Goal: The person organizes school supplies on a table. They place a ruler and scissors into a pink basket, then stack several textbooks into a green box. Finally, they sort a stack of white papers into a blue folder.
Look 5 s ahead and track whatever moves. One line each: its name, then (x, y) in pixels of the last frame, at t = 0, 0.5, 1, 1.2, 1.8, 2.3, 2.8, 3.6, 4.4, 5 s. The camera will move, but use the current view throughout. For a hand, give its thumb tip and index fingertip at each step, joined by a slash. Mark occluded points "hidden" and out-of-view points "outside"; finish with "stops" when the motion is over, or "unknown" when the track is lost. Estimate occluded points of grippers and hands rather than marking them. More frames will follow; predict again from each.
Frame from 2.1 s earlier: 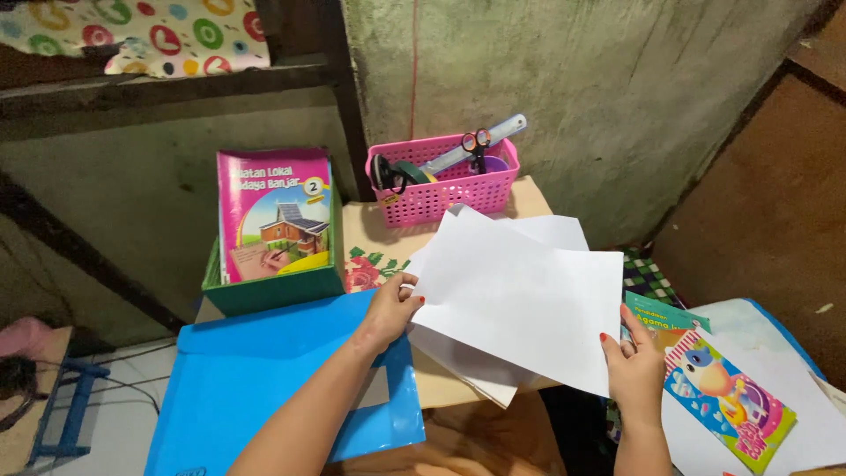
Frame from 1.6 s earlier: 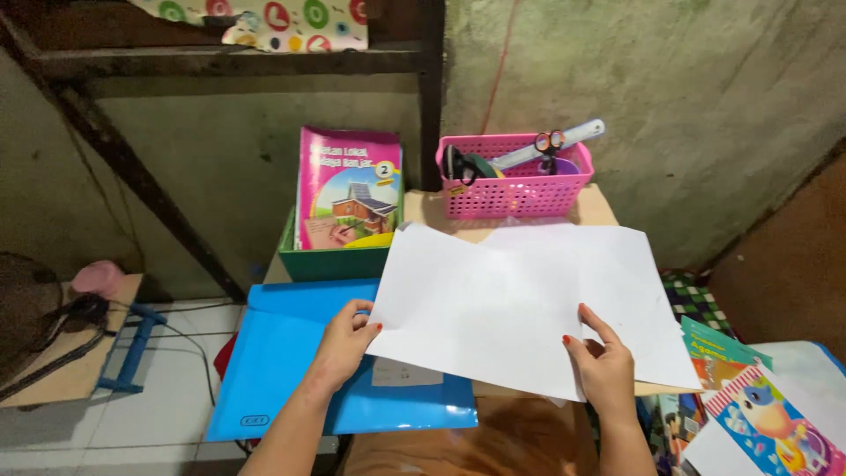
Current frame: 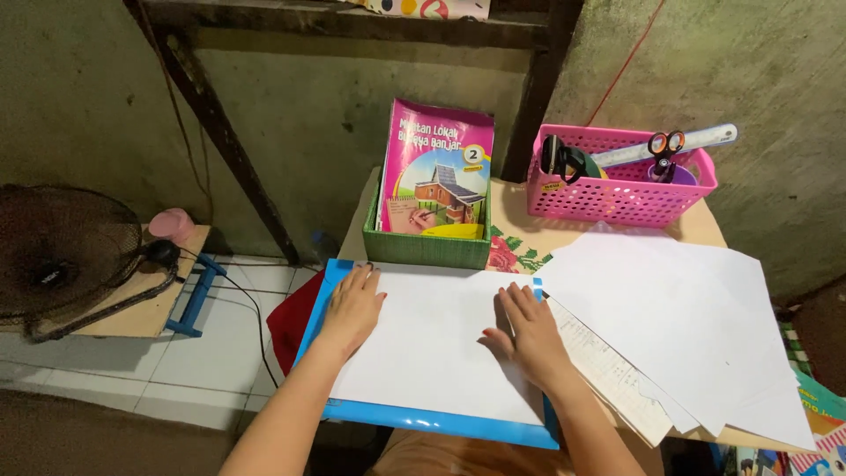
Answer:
white paper sheet: (650, 320) (650, 320) (650, 320) (650, 320) (650, 320) (630, 322) (631, 317) (648, 304) (589, 305) (511, 315)
left hand: (383, 294)/(376, 273) (388, 293)/(367, 271) (472, 298)/(451, 256) (525, 312)/(508, 270) (561, 309)/(541, 299) (551, 291)/(531, 260) (532, 277)/(536, 262) (547, 272)/(558, 267) (485, 295)/(496, 281) (404, 336)/(405, 317)
right hand: (486, 325)/(502, 291) (479, 334)/(505, 295) (547, 350)/(575, 309) (589, 364)/(618, 326) (677, 374)/(700, 353) (699, 377)/(727, 368) (721, 392)/(753, 379) (726, 404)/(756, 385) (681, 390)/(705, 358) (606, 378)/(624, 335)

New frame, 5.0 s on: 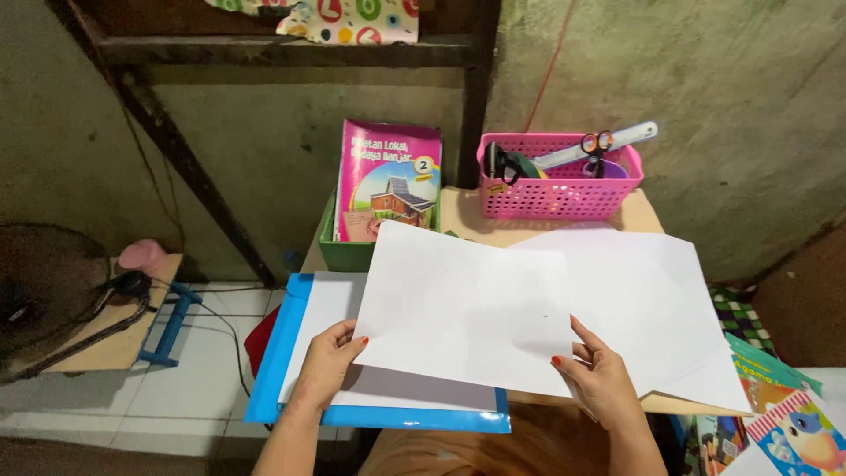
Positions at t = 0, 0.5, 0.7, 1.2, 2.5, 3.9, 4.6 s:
white paper sheet: (465, 311) (419, 321) (410, 330) (400, 343) stops
white paper sheet: (621, 311) (621, 311) (621, 311) (621, 311) (621, 311) (621, 311) (603, 326)
left hand: (365, 340)/(367, 322) (320, 359)/(320, 333) (312, 365)/(311, 342) (311, 354)/(296, 342) (343, 335)/(322, 311) (560, 363)/(552, 314) (573, 400)/(570, 359)
right hand: (554, 362)/(571, 321) (512, 365)/(524, 317) (500, 370)/(515, 323) (494, 377)/(505, 334) (518, 361)/(518, 344) (624, 383)/(645, 349) (624, 397)/(634, 374)

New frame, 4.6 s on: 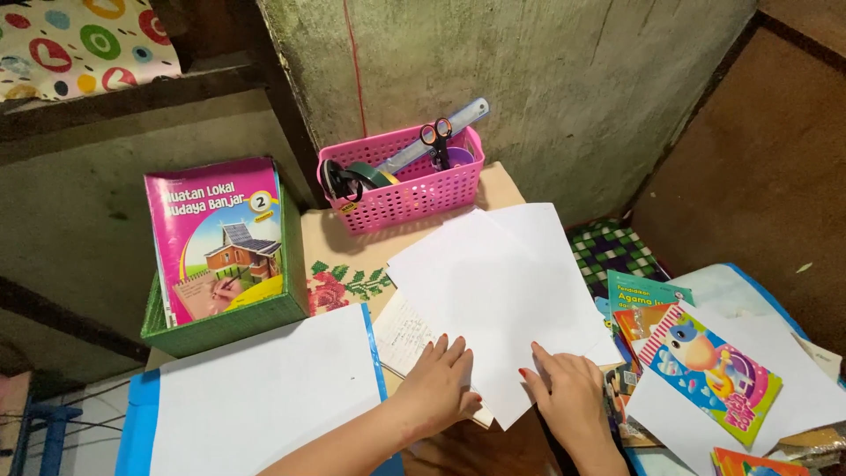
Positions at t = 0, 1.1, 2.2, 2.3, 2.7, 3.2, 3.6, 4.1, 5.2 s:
white paper sheet: (492, 311) (486, 314) (499, 316) (499, 317) (499, 303) (472, 311) (429, 332) (383, 359) (295, 416)
left hand: (479, 397)/(469, 354) (456, 387)/(447, 374) (462, 395)/(445, 353) (461, 393)/(443, 351) (438, 367)/(413, 323) (390, 335)/(367, 298) (320, 328)/(307, 294) (229, 357)/(219, 328) (180, 454)/(185, 432)
right hand: (525, 374)/(531, 346) (587, 346)/(586, 334) (536, 383)/(560, 392) (541, 382)/(580, 399) (542, 382)/(561, 412) (531, 388)/(521, 373) (506, 392)/(499, 368) (477, 393)/(469, 375) (409, 370)/(415, 321)

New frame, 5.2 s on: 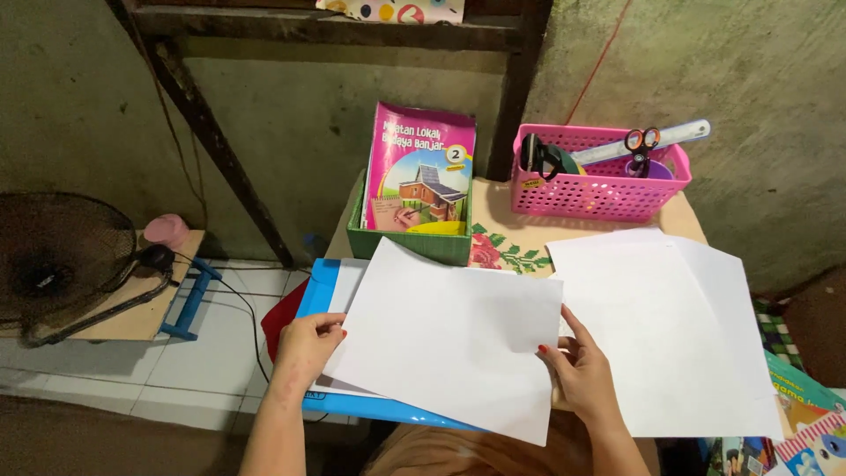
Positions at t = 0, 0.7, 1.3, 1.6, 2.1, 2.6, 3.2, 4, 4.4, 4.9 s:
white paper sheet: (449, 341) (428, 339) (425, 336) (424, 337) (427, 335) (426, 319) stops
white paper sheet: (645, 333) (645, 333) (645, 333) (645, 333) (645, 333) (645, 333) (645, 333) (642, 341) (655, 345) (659, 349)
left hand: (339, 332)/(343, 318) (335, 321)/(327, 314) (336, 319)/(329, 311) (337, 319)/(330, 310) (340, 316)/(328, 305) (394, 306)/(370, 272) (516, 321)/(501, 275) (596, 329)/(593, 292) (596, 291)/(574, 260) (584, 276)/(575, 262)
right hand: (545, 349)/(561, 308) (518, 340)/(536, 308) (506, 337)/(516, 319) (506, 337)/(516, 319) (508, 335)/(515, 313) (547, 337)/(562, 304) (625, 367)/(643, 334) (663, 398)/(683, 373) (697, 404)/(695, 378) (711, 402)/(761, 400)

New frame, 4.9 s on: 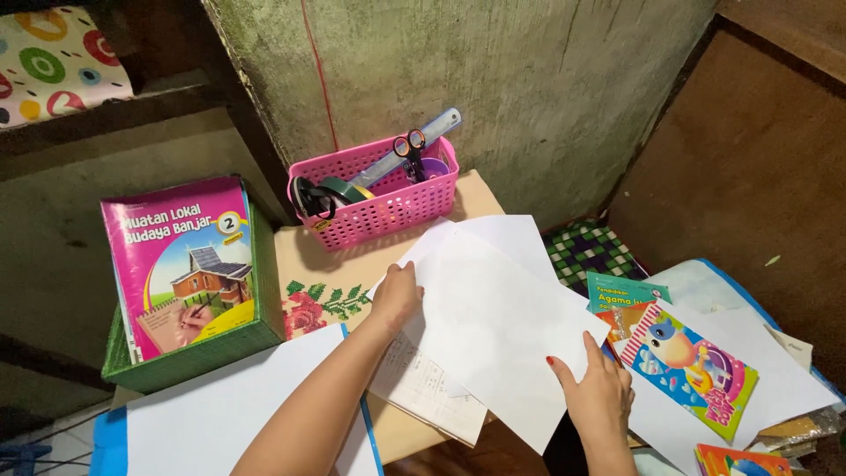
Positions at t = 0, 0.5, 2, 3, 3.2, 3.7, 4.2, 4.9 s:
white paper sheet: (502, 328) (503, 325) (308, 397) (268, 442) (266, 445) (263, 443) (265, 443) (243, 436)
left hand: (420, 287)/(410, 276) (405, 285)/(408, 276) (195, 435)/(199, 428) outside outside/(149, 474) outside/(147, 474) outside/(145, 467) (235, 428)/(178, 404)
right hand: (553, 358)/(589, 334) (572, 361)/(603, 322) (419, 374)/(423, 331) (377, 405)/(381, 358) (376, 404)/(379, 360) (364, 406)/(369, 365) (363, 405)/(369, 365) (403, 383)/(404, 341)

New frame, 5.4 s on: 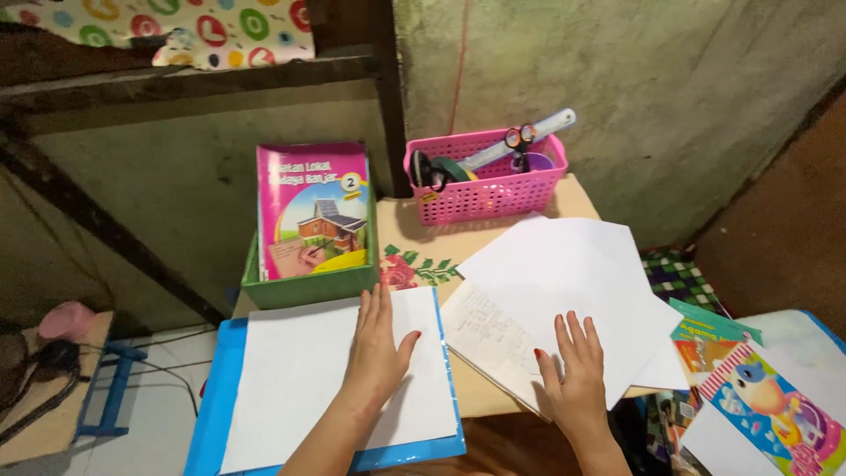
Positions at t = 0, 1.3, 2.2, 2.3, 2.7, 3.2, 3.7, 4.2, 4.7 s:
white paper sheet: (571, 307) (571, 306) (577, 297) (575, 298) (564, 303) (525, 305) (470, 320) (411, 344) (372, 357)
left hand: (416, 332)/(382, 284) (494, 277)/(473, 248) (472, 263)/(483, 251) (471, 266)/(482, 254) (457, 272)/(466, 258) (415, 287)/(423, 271) (358, 322)/(367, 304) (302, 362)/(306, 342) (267, 394)/(271, 368)
right hand: (539, 355)/(557, 317) (615, 350)/(646, 328) (643, 342)/(711, 319) (644, 343)/(705, 323) (640, 349)/(690, 325) (608, 345)/(650, 314) (558, 351)/(595, 313) (501, 357)/(531, 311) (464, 358)/(484, 309)

